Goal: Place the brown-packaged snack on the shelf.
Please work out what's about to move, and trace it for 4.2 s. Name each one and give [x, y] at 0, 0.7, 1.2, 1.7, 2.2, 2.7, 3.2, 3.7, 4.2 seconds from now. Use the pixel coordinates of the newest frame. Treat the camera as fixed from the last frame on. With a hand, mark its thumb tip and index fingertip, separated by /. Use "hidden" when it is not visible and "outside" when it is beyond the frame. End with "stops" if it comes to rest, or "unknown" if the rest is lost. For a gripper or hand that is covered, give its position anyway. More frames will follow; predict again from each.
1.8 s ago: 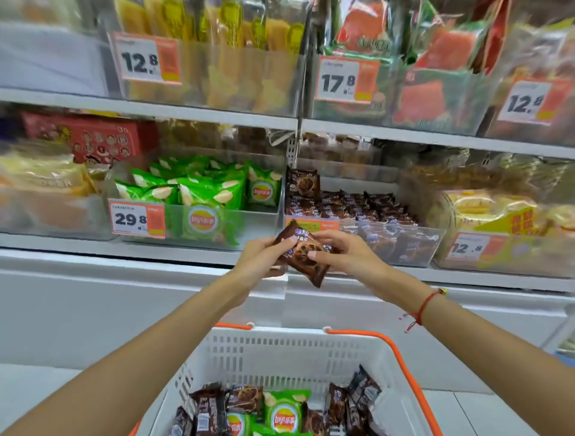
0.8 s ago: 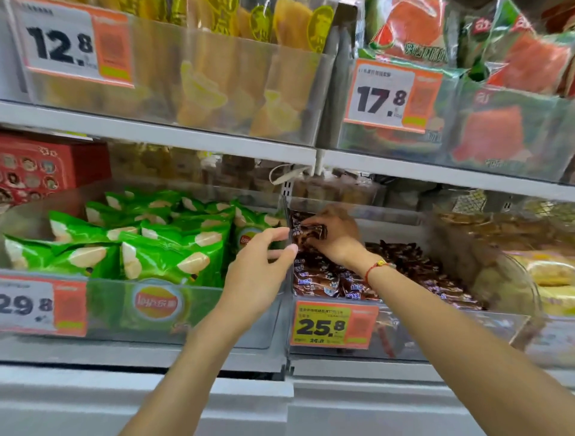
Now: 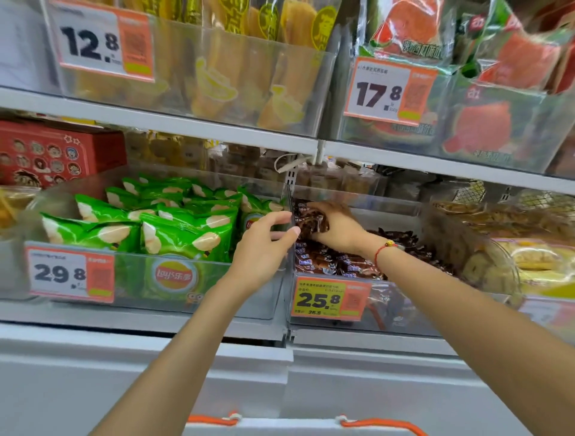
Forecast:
brown cookie snack packet: hidden outside outside outside [335, 405] [362, 260] [339, 227] [310, 225] [309, 223]
left hand: [297, 226]/[292, 210] outside outside outside [307, 382]/[300, 377] [331, 235]/[325, 238] [299, 226]/[292, 211] stops
right hand: [308, 234]/[306, 204] outside outside outside [324, 371]/[317, 360] [355, 258]/[351, 234] [334, 228]/[336, 213] [306, 243]/[305, 215] [306, 243]/[304, 212]

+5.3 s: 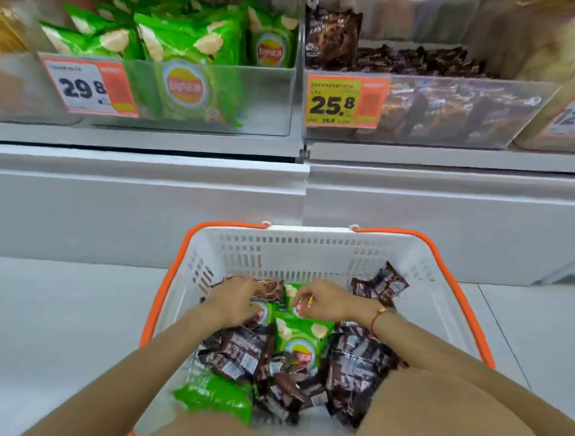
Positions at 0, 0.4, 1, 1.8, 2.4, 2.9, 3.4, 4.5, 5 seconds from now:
brown cookie snack packet: [249, 346] [252, 350] [311, 252] [396, 16] [331, 39] [327, 44] [331, 40] [331, 52] [331, 52]
brown cookie snack packet: hidden hidden [258, 353] hidden hidden hidden hidden [263, 343] [267, 285]
left hand: [262, 307]/[265, 294] [245, 355]/[257, 330] [304, 263]/[298, 258] [383, 20]/[382, 10] [314, 38]/[303, 3] [314, 37]/[304, 0] [316, 41]/outside [255, 356]/[251, 328] [259, 245]/[265, 273]
right hand: [299, 315]/[291, 310] [290, 369]/[271, 357] [311, 231]/[319, 250] [382, 39]/[392, 1] [318, 51]/[336, 29] [319, 49]/[320, 25] [332, 36]/outside [273, 357]/[265, 323] [280, 274]/[285, 283]

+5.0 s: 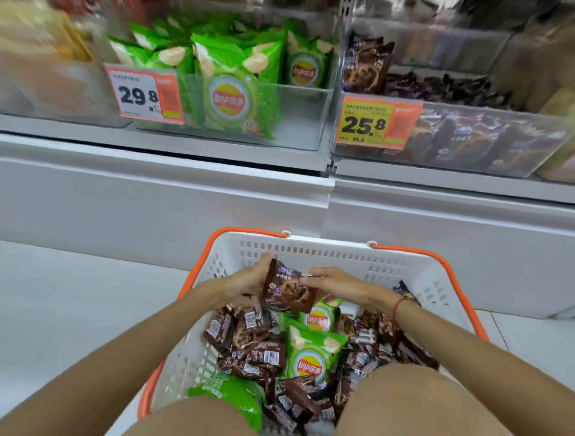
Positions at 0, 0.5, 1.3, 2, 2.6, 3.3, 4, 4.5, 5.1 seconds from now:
brown cookie snack packet: [289, 288] [384, 144] [369, 66] [367, 67] [368, 66] [368, 66] [368, 66] [368, 66] hidden
brown cookie snack packet: [253, 316] [253, 316] [253, 316] [253, 316] [253, 316] [257, 303] [325, 210] [446, 35] [369, 65]
left hand: [283, 248]/[284, 277] [357, 135]/[364, 136] [348, 58]/[346, 34] [350, 61]/[343, 37] [273, 188]/[279, 171] [243, 299]/[252, 289] [314, 221]/[310, 213] [371, 76]/[352, 42] [355, 80]/[346, 43]
right hand: [300, 279]/[305, 288] [378, 161]/[380, 138] [362, 73]/[372, 51] [367, 77]/[361, 46] [335, 220]/[325, 216] [261, 320]/[261, 297] [337, 210]/[333, 204] [423, 58]/[439, 23] [368, 73]/[361, 44]

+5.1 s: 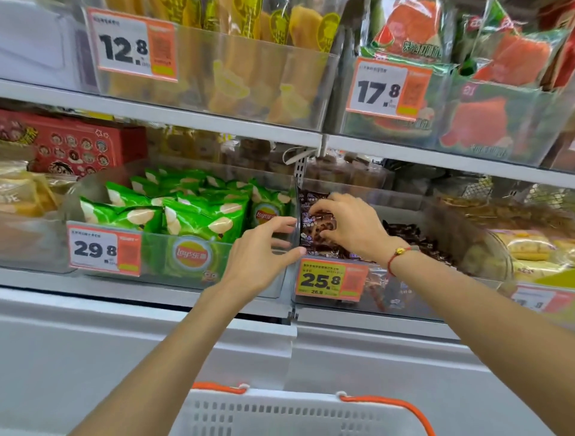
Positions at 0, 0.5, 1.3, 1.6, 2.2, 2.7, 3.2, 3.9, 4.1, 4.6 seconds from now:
brown cookie snack packet: outside outside outside outside outside [338, 274] [327, 229] [319, 235] stops
left hand: [309, 248]/[299, 216] [312, 256]/[299, 219] outside/[215, 427] outside [253, 435]/outside [331, 275]/[330, 263] [310, 253]/[291, 215] [304, 256]/[297, 216] [303, 258]/[297, 218] [233, 359]/[248, 329]
right hand: [320, 231]/[312, 209] [320, 241]/[309, 217] outside outside outside/[259, 420] [340, 285]/[339, 255] [336, 231]/[339, 217] [312, 241]/[310, 222] [319, 242]/[310, 217] [298, 351]/[289, 338]

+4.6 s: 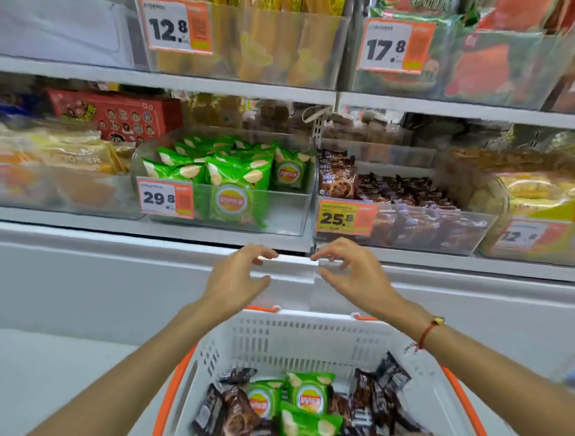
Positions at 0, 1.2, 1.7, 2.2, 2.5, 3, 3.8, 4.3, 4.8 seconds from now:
brown cookie snack packet: hidden [298, 360] [379, 263] [374, 170] [339, 188] stops
brown cookie snack packet: [239, 412] [239, 412] [239, 412] [239, 412] [239, 412] [239, 412] [239, 412] [238, 417] [268, 371]
left hand: [268, 278]/[279, 257] [284, 400]/[291, 358] [366, 256]/[369, 260] [342, 193]/[324, 158] [336, 195]/[320, 161] [331, 200]/[315, 165] [254, 282]/[264, 270] [224, 400]/[237, 391] [254, 381]/[255, 358]
right hand: [318, 272]/[311, 262] [305, 348]/[310, 359] [378, 243]/[375, 233] [377, 166]/[378, 152] [336, 187]/[334, 178] [330, 189]/[330, 185] [297, 309]/[288, 302] [246, 417]/[261, 418] [275, 367]/[281, 357]

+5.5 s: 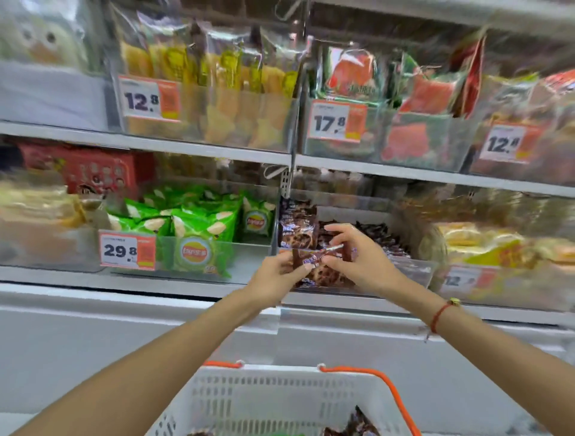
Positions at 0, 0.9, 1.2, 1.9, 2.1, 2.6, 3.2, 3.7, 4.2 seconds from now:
brown cookie snack packet: [322, 266] [294, 229] [297, 231] [301, 235] stops
brown cookie snack packet: hidden hidden hidden outside outside outside [274, 328] [326, 253] [349, 210]
left hand: [311, 265]/[316, 261] [282, 246]/[274, 219] [283, 248]/[276, 220] outside/[221, 429] outside outside [267, 323]/[266, 319] [314, 255]/[311, 245] [282, 202]/[276, 196]
right hand: [322, 258]/[322, 232] [295, 232]/[292, 229] [302, 235]/[291, 222] outside outside outside [290, 320]/[284, 331] [320, 266]/[320, 237] [345, 213]/[353, 205]

